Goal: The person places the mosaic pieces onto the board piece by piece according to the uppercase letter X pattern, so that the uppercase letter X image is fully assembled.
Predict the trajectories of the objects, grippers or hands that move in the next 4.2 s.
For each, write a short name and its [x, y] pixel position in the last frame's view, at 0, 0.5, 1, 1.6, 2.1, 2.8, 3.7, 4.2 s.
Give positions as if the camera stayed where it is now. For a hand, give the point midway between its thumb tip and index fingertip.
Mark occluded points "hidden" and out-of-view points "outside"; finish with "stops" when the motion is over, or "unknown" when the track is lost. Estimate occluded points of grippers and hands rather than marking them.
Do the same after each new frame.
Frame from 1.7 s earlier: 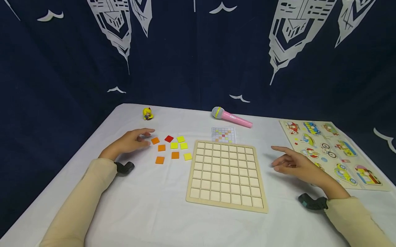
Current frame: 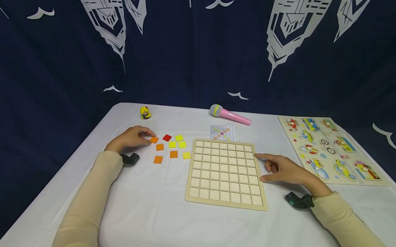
orange square mosaic tile: [154, 140] [153, 139] [161, 137] [174, 141] [187, 144] [200, 145] [207, 150] [208, 150]
left hand: [157, 140] [155, 139] [164, 138] [175, 142] [188, 145] [202, 146] [209, 149] [210, 150]

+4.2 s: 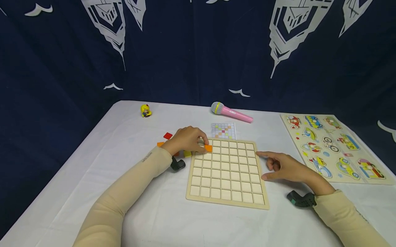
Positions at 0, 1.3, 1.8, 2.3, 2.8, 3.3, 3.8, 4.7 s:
yellow square mosaic tile: [173, 143] [173, 143] [173, 143] [173, 143] [173, 142] [174, 139] [183, 140] [211, 145]
left hand: [211, 149] [182, 134] [175, 133] [176, 143] [176, 143] [176, 140] [186, 141] [214, 146]

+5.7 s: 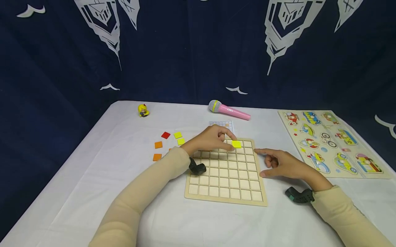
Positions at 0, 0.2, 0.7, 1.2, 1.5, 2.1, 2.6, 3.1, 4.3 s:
left hand: [239, 146] [242, 146] [245, 147] [243, 150] [244, 151] [244, 150] [235, 152] [217, 151] [167, 139]

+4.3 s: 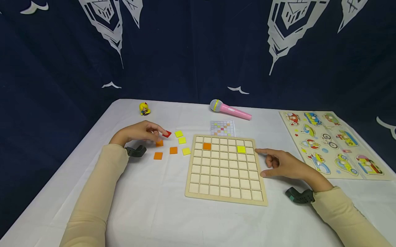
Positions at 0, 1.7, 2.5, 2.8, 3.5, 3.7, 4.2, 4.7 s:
orange square mosaic tile: [159, 143] [162, 143] [176, 136] [188, 139] [210, 147] [214, 147] [219, 149] [216, 153]
left hand: [169, 138] [165, 144] [179, 138] [190, 141] [212, 149] [216, 149] [222, 151] [219, 155]

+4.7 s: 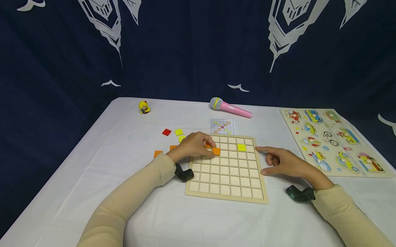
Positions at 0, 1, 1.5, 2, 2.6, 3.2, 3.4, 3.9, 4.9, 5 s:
pale yellow square mosaic tile: [186, 150] [186, 150] [186, 150] [186, 150] [186, 150] [186, 150] [186, 150] [190, 148] [217, 149] [221, 150]
left hand: [219, 153] [218, 154] [219, 149] [207, 143] [191, 148] [189, 151] [188, 151] [192, 150] [220, 151] [222, 152]

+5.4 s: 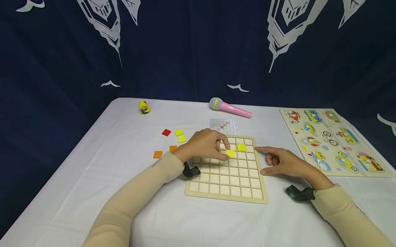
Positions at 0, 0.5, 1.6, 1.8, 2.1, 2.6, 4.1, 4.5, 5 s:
left hand: [232, 155] [238, 152] [236, 155] [235, 155] [230, 153] [214, 147] [170, 132] [169, 133] [169, 130]

